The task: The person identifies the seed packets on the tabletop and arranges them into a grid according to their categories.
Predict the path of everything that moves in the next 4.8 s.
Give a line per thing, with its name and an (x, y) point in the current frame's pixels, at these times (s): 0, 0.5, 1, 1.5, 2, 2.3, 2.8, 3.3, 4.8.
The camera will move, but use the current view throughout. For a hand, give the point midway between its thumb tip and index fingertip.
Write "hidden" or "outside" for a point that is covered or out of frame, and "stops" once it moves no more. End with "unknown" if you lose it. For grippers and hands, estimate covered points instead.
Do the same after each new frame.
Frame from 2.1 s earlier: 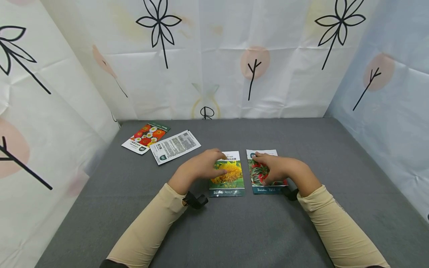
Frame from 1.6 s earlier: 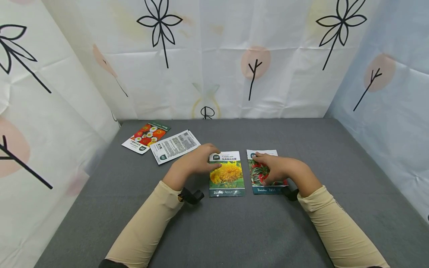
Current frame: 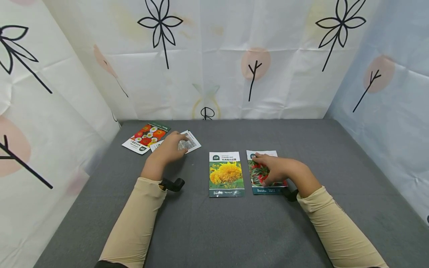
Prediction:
white seed packet with printed text: (176, 147) (175, 148) (176, 147) (178, 148) (180, 149) (183, 150) (185, 151) (185, 151) (188, 142)
left hand: (186, 145) (176, 147) (175, 151) (176, 151) (180, 151) (185, 152) (188, 152) (188, 153) (192, 144)

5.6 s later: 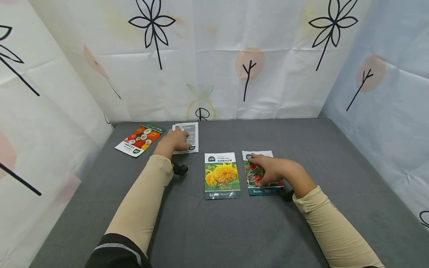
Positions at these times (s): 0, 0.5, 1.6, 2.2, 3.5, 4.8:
white seed packet with printed text: (185, 138) (186, 136) (190, 136) (193, 135) (196, 134) (201, 134)
left hand: (188, 140) (189, 139) (192, 137) (196, 137) (200, 136) (205, 135)

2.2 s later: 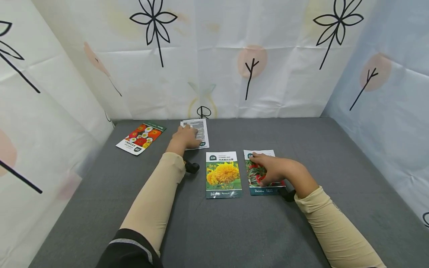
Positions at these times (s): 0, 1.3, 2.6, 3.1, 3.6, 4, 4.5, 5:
white seed packet with printed text: (194, 134) (198, 133) (203, 132) (207, 133) (211, 133) (214, 133) (218, 133) (221, 133)
left hand: (198, 135) (202, 135) (206, 134) (210, 134) (215, 134) (218, 134) (222, 134) (226, 134)

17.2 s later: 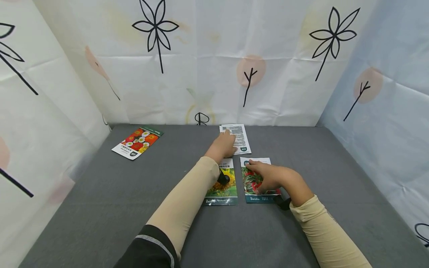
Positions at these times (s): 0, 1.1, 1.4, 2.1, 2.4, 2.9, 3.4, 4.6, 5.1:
white seed packet with printed text: (235, 139) (235, 140) (236, 139) (239, 138) (241, 138) (243, 139) (245, 139) (250, 139) (251, 139)
left hand: (235, 143) (233, 149) (234, 149) (238, 148) (239, 149) (241, 150) (243, 149) (249, 150) (249, 148)

